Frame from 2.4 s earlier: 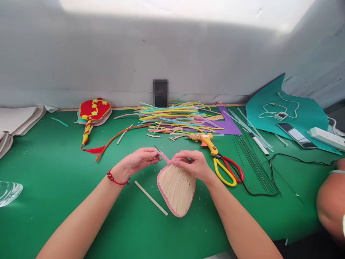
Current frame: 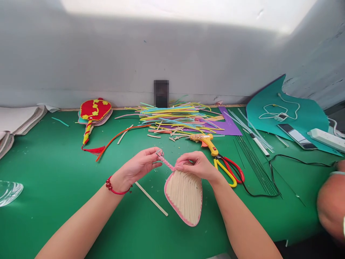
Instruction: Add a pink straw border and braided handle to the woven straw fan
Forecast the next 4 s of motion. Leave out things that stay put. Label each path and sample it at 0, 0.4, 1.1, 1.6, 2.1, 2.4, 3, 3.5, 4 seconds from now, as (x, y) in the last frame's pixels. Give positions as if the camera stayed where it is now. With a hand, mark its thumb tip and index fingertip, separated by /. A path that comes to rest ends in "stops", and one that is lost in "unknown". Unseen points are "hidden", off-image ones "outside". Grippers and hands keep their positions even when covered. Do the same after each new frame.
yellow woven fan with pink border and handle: (184, 195) (185, 193) (183, 183) (191, 192) (205, 200) (207, 195) (186, 125) (190, 133) (190, 135)
left hand: (164, 155)/(161, 158) (159, 161)/(159, 166) (160, 158)/(158, 157) (162, 162)/(163, 164) (162, 170)/(165, 170) (162, 170)/(164, 170) (161, 151)/(158, 159) (168, 160)/(167, 165) (170, 163)/(170, 172)
right hand: (175, 168)/(174, 168) (173, 172)/(172, 173) (174, 163)/(172, 165) (178, 168)/(178, 168) (181, 174)/(181, 175) (179, 171)/(180, 176) (182, 153)/(178, 144) (177, 148)/(177, 149) (176, 150)/(177, 150)

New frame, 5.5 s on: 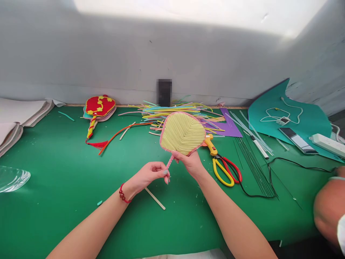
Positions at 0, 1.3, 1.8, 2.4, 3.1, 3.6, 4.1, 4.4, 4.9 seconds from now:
yellow woven fan with pink border and handle: (183, 133) (183, 133) (183, 133) (179, 135) (181, 134) (182, 135) (180, 135) (178, 136) (161, 141)
left hand: (170, 170)/(166, 176) (167, 162)/(165, 170) (165, 165)/(164, 175) (169, 173)/(164, 180) (166, 167)/(162, 175) (163, 166)/(160, 174) (168, 167)/(165, 174) (169, 168)/(169, 178) (167, 164)/(163, 168)
right hand: (172, 152)/(175, 153) (170, 149)/(168, 152) (172, 152)/(169, 158) (171, 155)/(169, 163) (170, 152)/(168, 157) (168, 151)/(167, 156) (171, 151)/(172, 153) (172, 151)/(172, 154) (196, 140)/(195, 142)

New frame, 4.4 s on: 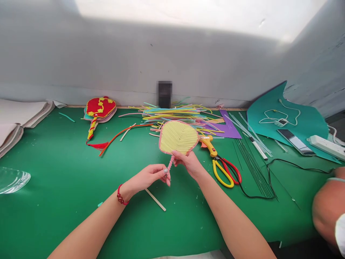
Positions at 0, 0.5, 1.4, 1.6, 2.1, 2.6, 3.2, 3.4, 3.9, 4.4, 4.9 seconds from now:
yellow woven fan with pink border and handle: (178, 137) (161, 142) (160, 150) stops
yellow and orange hot glue gun: (208, 142) (208, 142) (207, 137) (208, 135) (207, 141) (211, 142) stops
left hand: (170, 169)/(169, 179) (167, 166)/(164, 169) (166, 170)/(164, 175) (167, 171)/(165, 175) (167, 170)/(165, 176) (164, 169)/(162, 178) (160, 162)/(158, 169) (162, 165)/(160, 172) (147, 153)/(148, 160) stops
right hand: (173, 152)/(173, 155) (196, 141)/(196, 143) (208, 145)/(211, 145) (209, 144)/(211, 143) (210, 147)/(213, 147) (214, 148)/(218, 146) (184, 127)/(180, 126) (175, 118)/(171, 119) (174, 119)/(174, 118) (175, 116)/(173, 118) (177, 101)/(174, 103)

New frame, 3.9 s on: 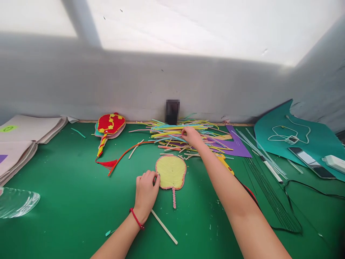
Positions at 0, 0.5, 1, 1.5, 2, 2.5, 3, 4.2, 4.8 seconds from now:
yellow woven fan with pink border and handle: (171, 172) (171, 172) (171, 172) (171, 172) (171, 172) (171, 172) (171, 172) (176, 172) (175, 178)
long pink pipe cleaner: hidden hidden (185, 119) (186, 116) (184, 132) (144, 125) (207, 154) (202, 169) (205, 171)
left hand: (158, 175)/(158, 181) (158, 176)/(159, 183) (159, 177)/(159, 184) (162, 175)/(164, 177) (172, 128)/(175, 134) (126, 127)/(132, 129) (174, 168)/(176, 178) (168, 173)/(165, 170) (168, 171)/(167, 170)
right hand: (182, 136)/(182, 135) (183, 133)/(182, 135) (186, 121)/(183, 122) (186, 118)/(182, 119) (181, 136)/(179, 137) (192, 134)/(188, 134) (195, 164)/(186, 165) (195, 166)/(189, 169) (208, 165)/(200, 166)

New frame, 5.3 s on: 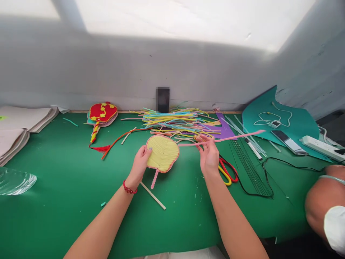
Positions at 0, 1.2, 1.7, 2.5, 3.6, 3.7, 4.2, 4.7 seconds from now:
yellow woven fan with pink border and handle: (162, 153) (159, 141) (165, 141) (148, 149) (162, 148) (162, 148) stops
long pink pipe cleaner: (218, 140) (178, 147) (185, 144) (197, 147) (205, 152) (208, 153) (214, 153) (215, 151)
left hand: (154, 147)/(154, 149) (157, 150)/(159, 144) (171, 161)/(172, 160) (159, 151)/(159, 152) (163, 157)/(159, 159) (163, 156)/(160, 158) (165, 156)/(167, 158) (167, 158)/(170, 153)
right hand: (212, 137)/(201, 138) (175, 150)/(175, 163) (179, 147)/(176, 157) (182, 148)/(178, 151) (176, 159)/(174, 162) (177, 158)/(174, 160) (182, 154)/(178, 157) (185, 151)/(181, 153)

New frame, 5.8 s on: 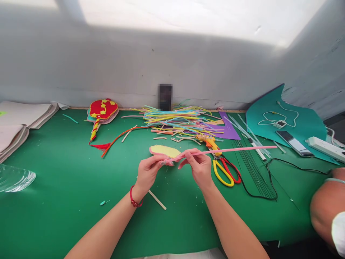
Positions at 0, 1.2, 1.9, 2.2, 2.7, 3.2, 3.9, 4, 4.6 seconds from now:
long pink pipe cleaner: (217, 151) (209, 147) (209, 165) (214, 167) (215, 170) (216, 169) (219, 154) (215, 152) (203, 124)
left hand: (167, 161)/(170, 160) (163, 158)/(167, 161) (156, 146)/(163, 147) (159, 148)/(164, 146) (161, 149)/(165, 147) (163, 149)/(165, 151) (168, 156)/(167, 153) (169, 157)/(167, 154) (178, 165)/(177, 160)
right hand: (186, 153)/(182, 156) (183, 153)/(179, 157) (179, 156)/(178, 157) (180, 156)/(179, 156) (179, 157)/(178, 157) (179, 157)/(178, 157) (182, 155)/(181, 156) (182, 154)/(181, 155) (176, 149)/(178, 151)

